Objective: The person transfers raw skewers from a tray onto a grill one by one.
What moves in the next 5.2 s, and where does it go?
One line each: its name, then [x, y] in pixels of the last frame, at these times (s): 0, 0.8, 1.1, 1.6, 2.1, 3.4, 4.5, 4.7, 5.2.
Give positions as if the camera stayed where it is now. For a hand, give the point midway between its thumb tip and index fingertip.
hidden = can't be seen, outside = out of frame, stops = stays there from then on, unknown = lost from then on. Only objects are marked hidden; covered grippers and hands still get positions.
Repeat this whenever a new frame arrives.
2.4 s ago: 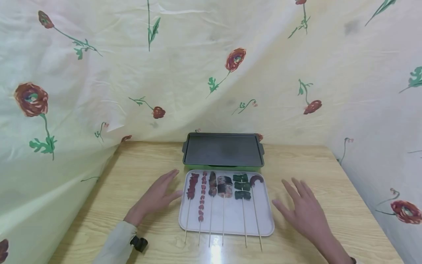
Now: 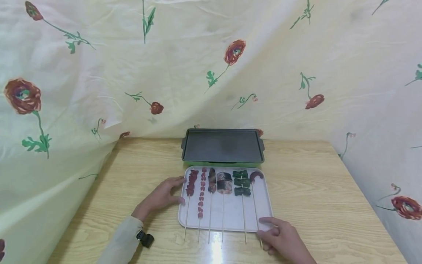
skewer with curved dark red sausage: [255, 174] [255, 174] [256, 173] [258, 170] [261, 159] [259, 126] [254, 130] [254, 131] [250, 132]
right hand: [265, 228] [264, 231] [265, 231] [268, 233] [272, 227] [272, 178] [263, 172] [262, 173] [259, 173]

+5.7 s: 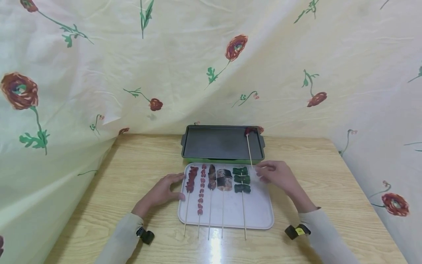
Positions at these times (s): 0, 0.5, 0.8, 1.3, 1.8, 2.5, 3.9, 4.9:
right hand: [263, 168] [272, 175] [271, 186] [264, 205] [256, 218] [251, 223] [253, 229] [253, 236]

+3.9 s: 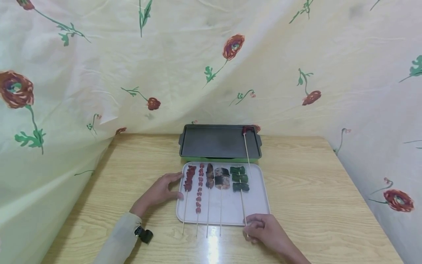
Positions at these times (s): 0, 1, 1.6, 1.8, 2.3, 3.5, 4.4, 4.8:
green pepper skewer: [239, 180] [233, 175] [240, 156] [239, 147] [240, 127] [235, 132] stops
right hand: [251, 226] [251, 233] [255, 210] [255, 200] [254, 174] [247, 164] stops

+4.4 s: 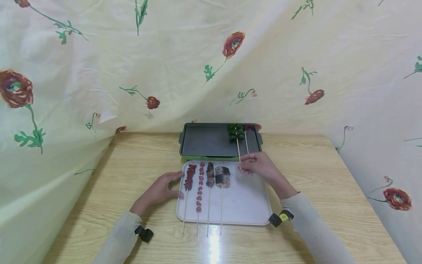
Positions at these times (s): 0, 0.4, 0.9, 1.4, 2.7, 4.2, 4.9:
right hand: [246, 162] [247, 162] [247, 166] [251, 168] [238, 211] [225, 220] [230, 224]

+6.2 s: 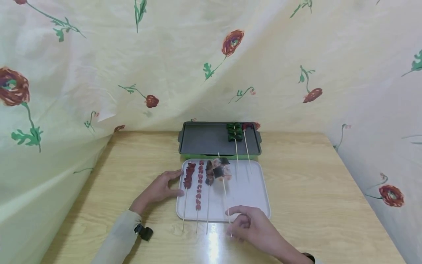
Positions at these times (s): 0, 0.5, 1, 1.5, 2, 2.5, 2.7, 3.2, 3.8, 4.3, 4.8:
pink and black fish skewer: [222, 169] [225, 149] [225, 136] [224, 134] [222, 131] stops
right hand: [235, 221] [235, 197] [233, 178] [232, 168] [230, 162] [228, 160] [228, 160] [227, 159] [228, 162] [232, 164] [227, 184]

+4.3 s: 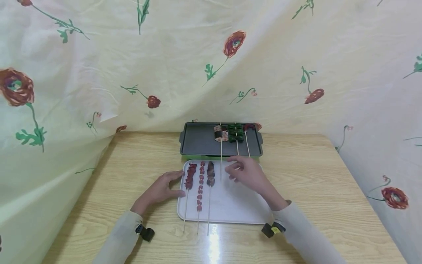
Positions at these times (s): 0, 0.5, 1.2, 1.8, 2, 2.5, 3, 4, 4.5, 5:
brown meat chunk skewer: [211, 174] [211, 174] [211, 174] [211, 174] [211, 174] [211, 175] [210, 175] [212, 175] [212, 172] [212, 159]
right hand: [232, 166] [226, 187] [219, 214] [214, 220] [214, 220] [213, 221] [213, 223] [222, 228] [223, 228] [225, 215]

